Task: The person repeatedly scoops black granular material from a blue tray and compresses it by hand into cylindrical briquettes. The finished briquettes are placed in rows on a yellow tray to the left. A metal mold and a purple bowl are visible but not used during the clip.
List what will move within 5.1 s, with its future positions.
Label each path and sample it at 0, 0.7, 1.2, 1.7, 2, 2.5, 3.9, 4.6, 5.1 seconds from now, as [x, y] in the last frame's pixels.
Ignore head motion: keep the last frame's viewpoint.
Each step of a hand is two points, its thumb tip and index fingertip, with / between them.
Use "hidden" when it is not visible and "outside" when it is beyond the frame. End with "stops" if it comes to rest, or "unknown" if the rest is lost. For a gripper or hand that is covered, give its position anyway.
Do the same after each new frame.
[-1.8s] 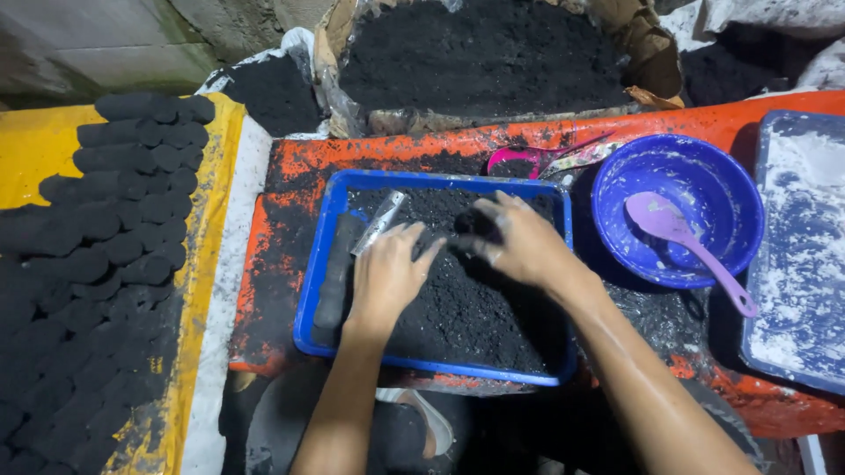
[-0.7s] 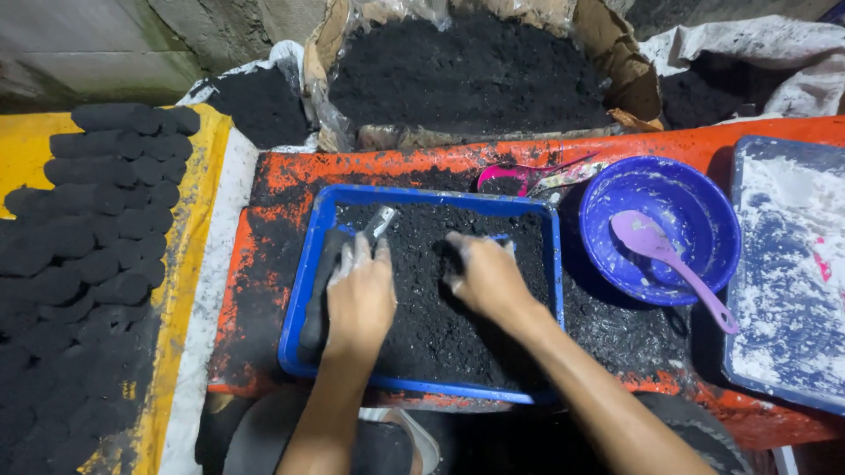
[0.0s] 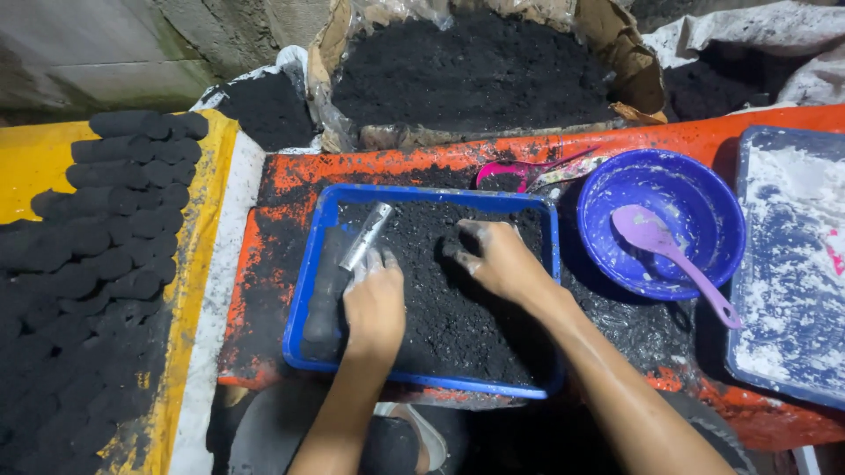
left hand: [381, 285]/[387, 270] [445, 253]/[434, 244] [429, 254]/[428, 247] [429, 244]/[426, 247] [408, 230]/[428, 255] [420, 239]/[414, 242] [404, 236]/[386, 251] [376, 322]/[368, 288] [399, 276]/[386, 273]
right hand: [462, 257]/[460, 227] [463, 240]/[462, 215] [460, 241]/[458, 215] [448, 236]/[444, 221] [450, 235]/[445, 222] [455, 231]/[453, 218] [455, 293]/[446, 238] [457, 254]/[455, 231] [460, 239]/[465, 232]

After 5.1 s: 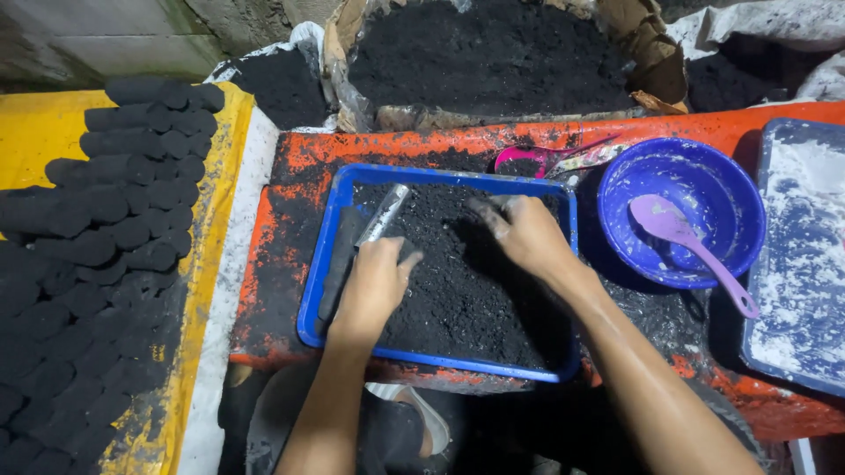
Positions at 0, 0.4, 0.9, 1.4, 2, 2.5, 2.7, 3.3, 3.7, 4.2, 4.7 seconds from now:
left hand: [420, 256]/[406, 254] [429, 246]/[422, 234] [441, 226]/[426, 222] [420, 248]/[426, 222] [448, 246]/[441, 235] [449, 223]/[433, 220] [445, 212]/[433, 217] [442, 233]/[433, 231] [422, 208]/[411, 235] [428, 269]/[422, 237] [430, 261]/[428, 233]
right hand: [485, 221]/[488, 215] [486, 239]/[493, 227] [493, 233]/[490, 224] [492, 241]/[487, 202] [470, 260]/[458, 218] [491, 253]/[485, 215] [488, 237]/[483, 209] [500, 229]/[500, 207] [501, 217]/[500, 192] [463, 259]/[455, 221] [468, 271]/[460, 237]

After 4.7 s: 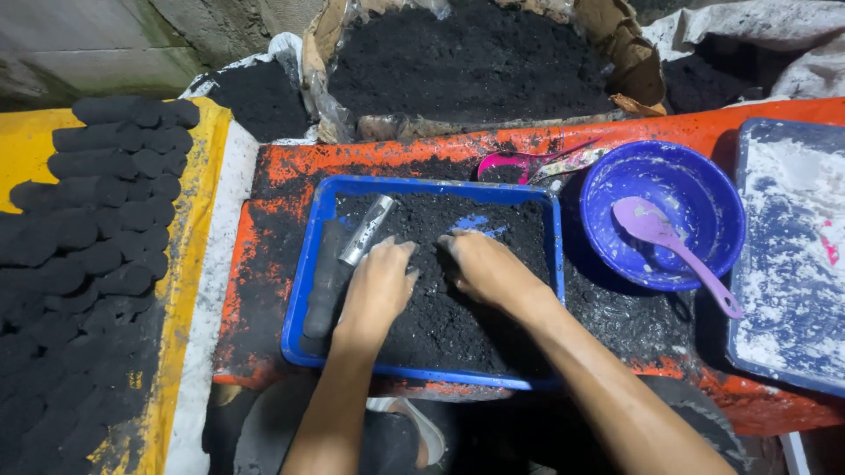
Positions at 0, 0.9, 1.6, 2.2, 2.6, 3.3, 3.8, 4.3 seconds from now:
left hand: [414, 273]/[411, 245] [426, 246]/[421, 236] [424, 310]/[414, 272] [416, 319]/[396, 293] [431, 311]/[425, 277] [431, 293]/[423, 278] [404, 278]/[389, 267] [396, 309]/[375, 287]
right hand: [453, 281]/[443, 247] [461, 238]/[460, 221] [461, 292]/[445, 257] [502, 291]/[513, 256] [493, 298]/[502, 257] [500, 318]/[502, 274] [463, 292]/[457, 271] [490, 277]/[489, 239]

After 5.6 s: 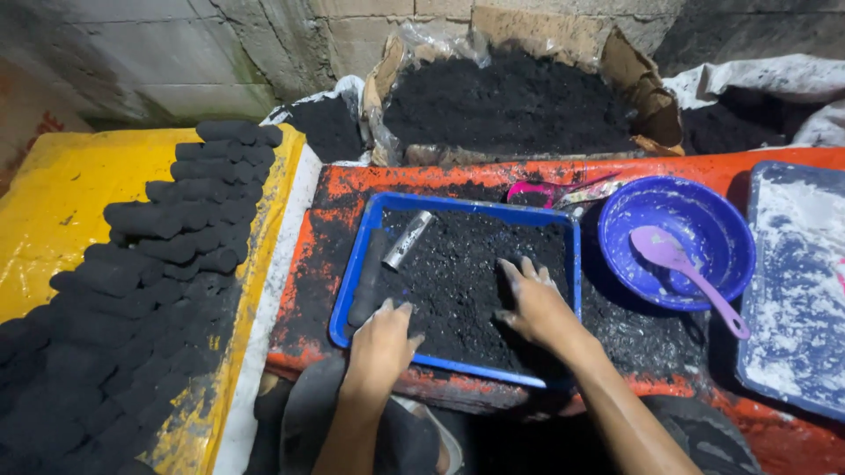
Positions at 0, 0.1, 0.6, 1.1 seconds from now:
left hand: [418, 336]/[408, 308] [418, 332]/[413, 307] [459, 280]/[443, 279] [452, 257]/[456, 278]
right hand: [508, 316]/[504, 256] [501, 308]/[500, 259] [520, 268]/[524, 242] [490, 265]/[497, 248]

